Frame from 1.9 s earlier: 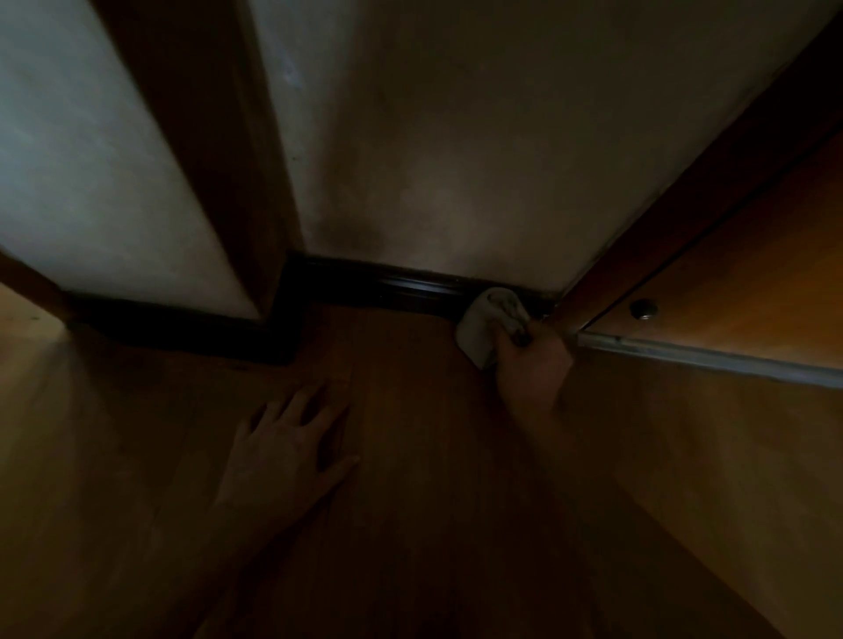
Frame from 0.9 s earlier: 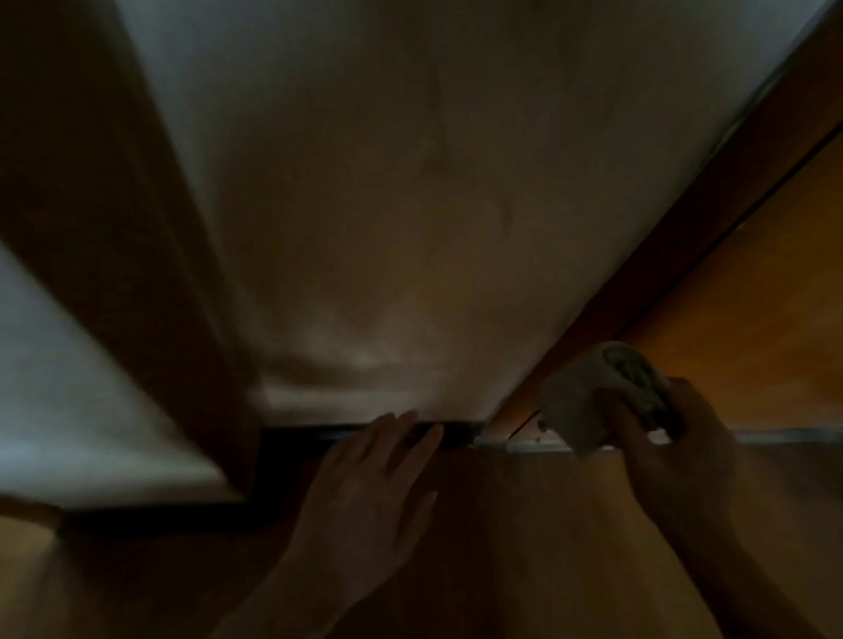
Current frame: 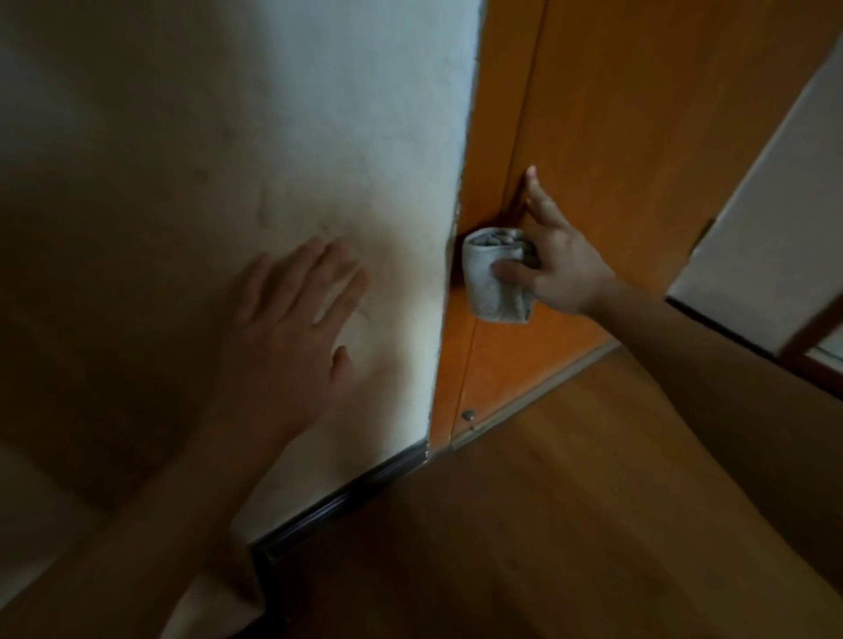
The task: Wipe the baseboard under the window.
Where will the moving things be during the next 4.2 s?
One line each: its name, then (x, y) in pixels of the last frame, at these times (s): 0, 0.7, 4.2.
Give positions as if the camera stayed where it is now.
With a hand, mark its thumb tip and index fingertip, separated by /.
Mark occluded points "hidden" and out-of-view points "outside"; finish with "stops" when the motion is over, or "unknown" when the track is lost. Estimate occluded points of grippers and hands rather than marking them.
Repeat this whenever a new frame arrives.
folded gray cleaning cloth: (497, 274) (529, 296) (681, 323)
left hand: (332, 349)/(352, 269) (563, 179)/(572, 126) (667, 374)/(666, 368)
right hand: (500, 269)/(510, 245) (535, 290)/(537, 259) (685, 325)/(692, 329)

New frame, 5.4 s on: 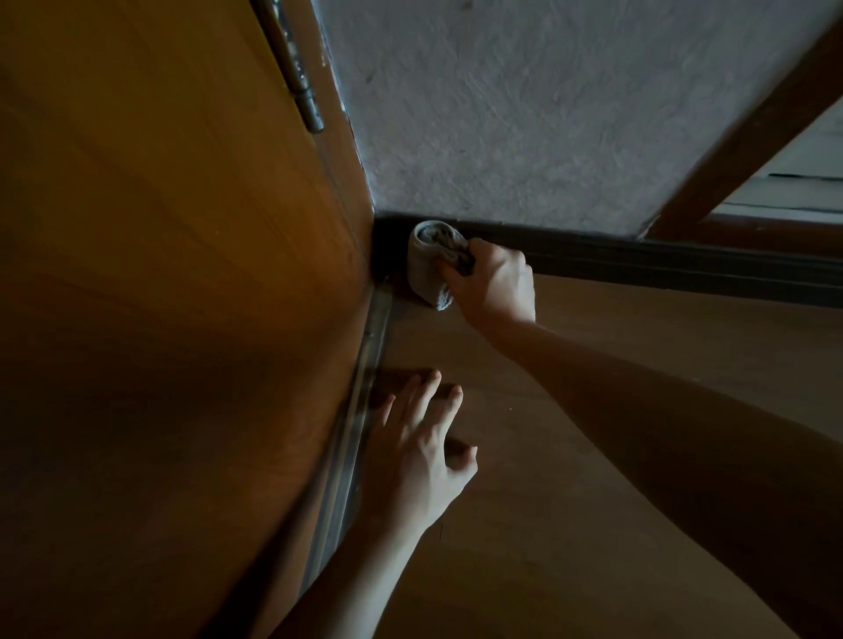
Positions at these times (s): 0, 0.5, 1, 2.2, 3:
folded gray cleaning cloth: (433, 262) (562, 277) (546, 276) (517, 271) (612, 282)
right hand: (444, 263)/(462, 270) (573, 278)/(592, 297) (557, 274)/(575, 290) (529, 272)/(546, 283) (620, 280)/(635, 299)

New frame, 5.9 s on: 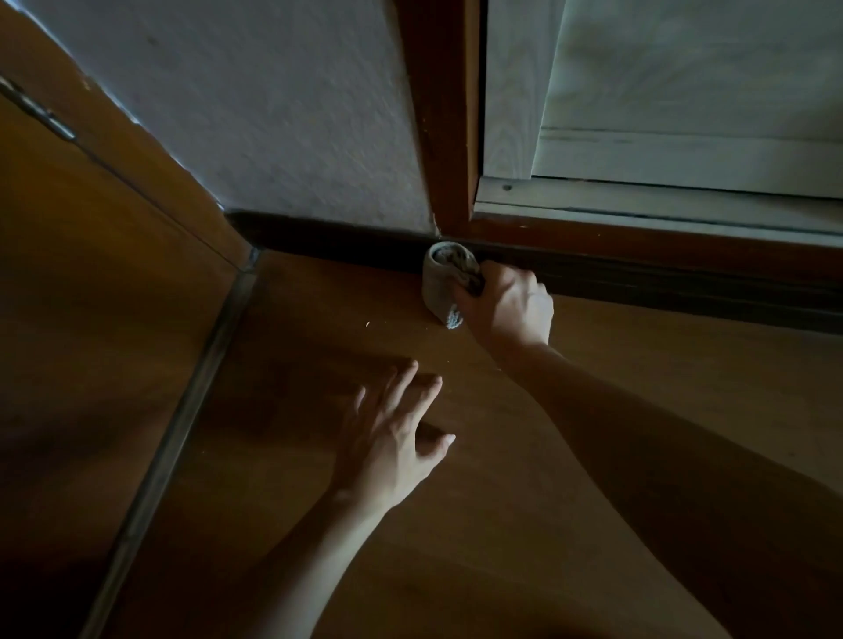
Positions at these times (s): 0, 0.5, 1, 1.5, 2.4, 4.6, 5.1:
folded gray cleaning cloth: (448, 281) (515, 290) (586, 299) (572, 299) (462, 283) (688, 316) (606, 303)

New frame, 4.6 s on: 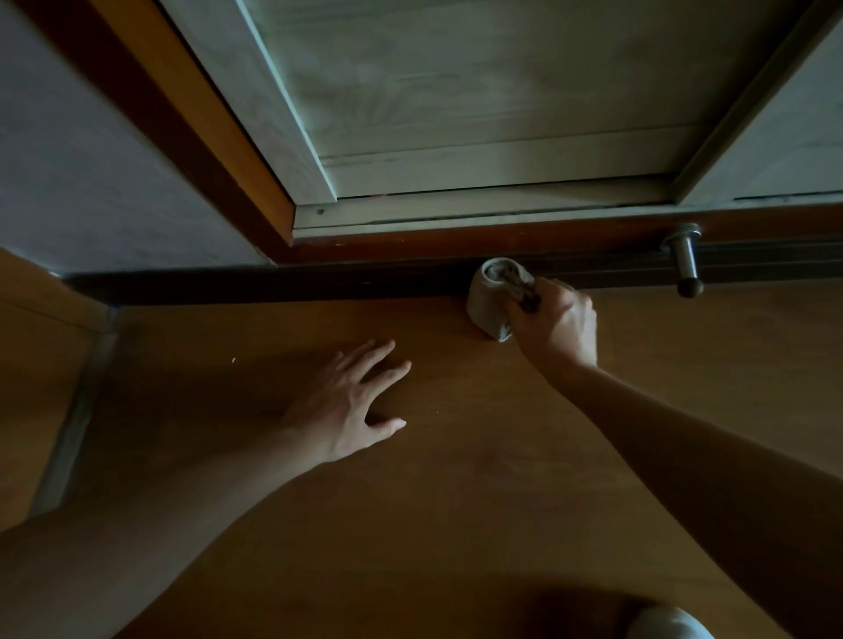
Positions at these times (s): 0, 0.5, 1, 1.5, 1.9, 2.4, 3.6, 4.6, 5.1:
folded gray cleaning cloth: (498, 296) (430, 299) (396, 302) (392, 302) (513, 296) (539, 294) (469, 297) (530, 294) (613, 292)
left hand: (405, 423)/(410, 357) (394, 436)/(396, 363) (377, 451)/(377, 377) (379, 450)/(383, 378) (448, 441)/(459, 369) (466, 439)/(477, 370) (445, 439)/(455, 370) (456, 429)/(465, 367) (534, 414)/(527, 353)
right hand: (509, 295)/(524, 308) (437, 299)/(455, 311) (402, 300)/(418, 312) (395, 300)/(417, 306) (519, 295)/(538, 301) (549, 290)/(565, 296) (477, 295)/(494, 299) (532, 291)/(554, 295) (623, 289)/(639, 298)

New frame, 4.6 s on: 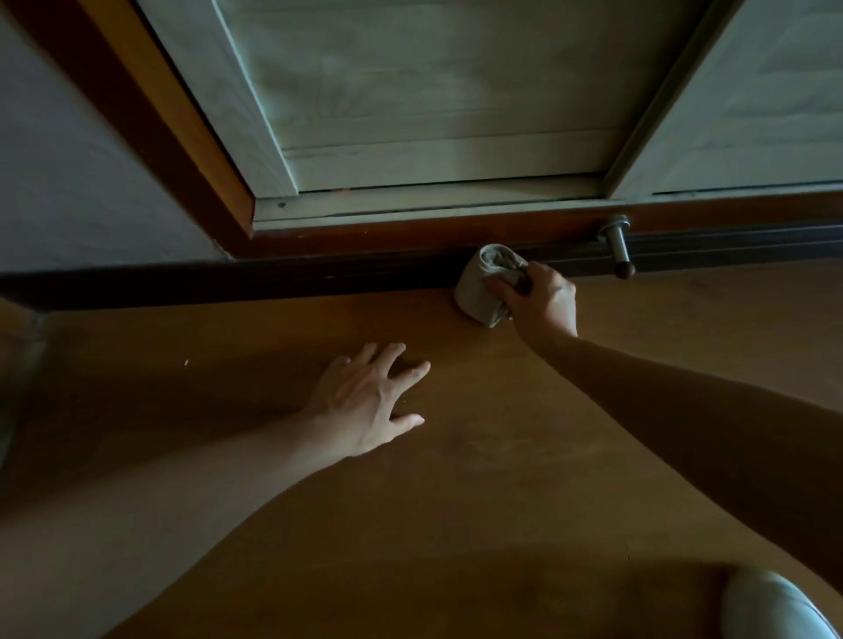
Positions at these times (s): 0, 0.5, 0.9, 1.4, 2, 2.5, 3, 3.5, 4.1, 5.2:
folded gray cleaning cloth: (487, 283) (559, 280) (601, 279) (637, 273) (654, 273) (547, 280) (509, 283) (633, 274) (673, 267) (769, 262)
left hand: (425, 414)/(431, 355) (497, 394)/(488, 339) (541, 385)/(523, 332) (563, 392)/(560, 333) (551, 392)/(550, 335) (546, 398)/(541, 339) (523, 426)/(523, 358) (578, 399)/(584, 336) (656, 390)/(653, 328) (708, 379)/(685, 321)
right hand: (489, 279)/(509, 284) (567, 276)/(582, 285) (612, 277)/(621, 279) (647, 271)/(657, 273) (664, 270)/(675, 278) (555, 275)/(563, 287) (514, 277)/(526, 285) (634, 266)/(649, 268) (682, 263)/(690, 266) (780, 263)/(790, 272)

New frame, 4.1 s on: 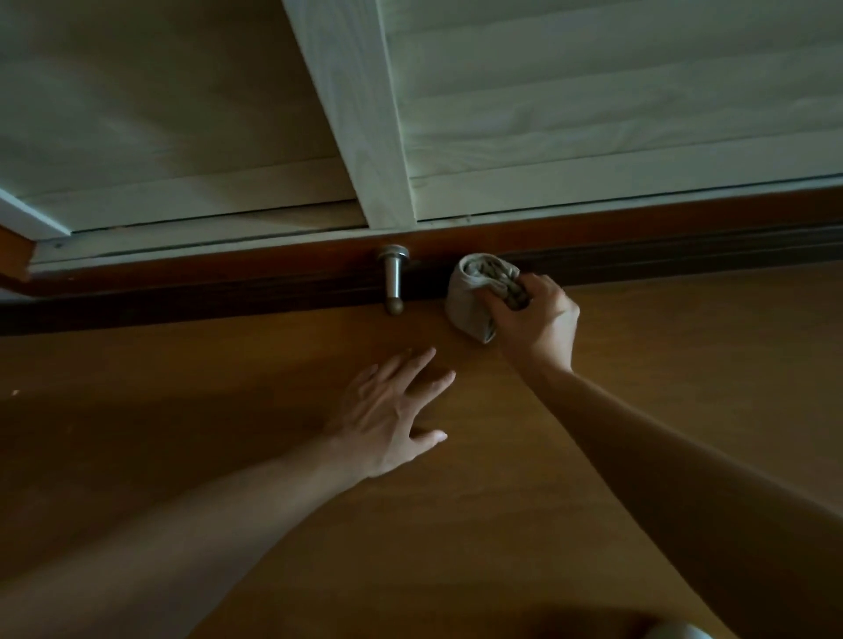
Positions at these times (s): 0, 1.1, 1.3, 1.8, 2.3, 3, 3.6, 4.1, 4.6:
folded gray cleaning cloth: (479, 295) (602, 285) (568, 289) (559, 289) (688, 279) (630, 285) (477, 298) (489, 298) (543, 289)
left hand: (447, 432)/(456, 363) (503, 423)/(502, 353) (504, 426)/(497, 366) (495, 411)/(510, 342) (512, 408)/(519, 345) (505, 409)/(523, 347) (454, 435)/(470, 380) (461, 429)/(474, 373) (495, 416)/(514, 363)
right hand: (483, 292)/(503, 293) (611, 287)/(628, 297) (575, 291)/(593, 300) (567, 291)/(583, 296) (709, 282)/(720, 281) (643, 287)/(656, 285) (483, 297)/(501, 299) (497, 295)/(517, 296) (551, 289)/(567, 288)

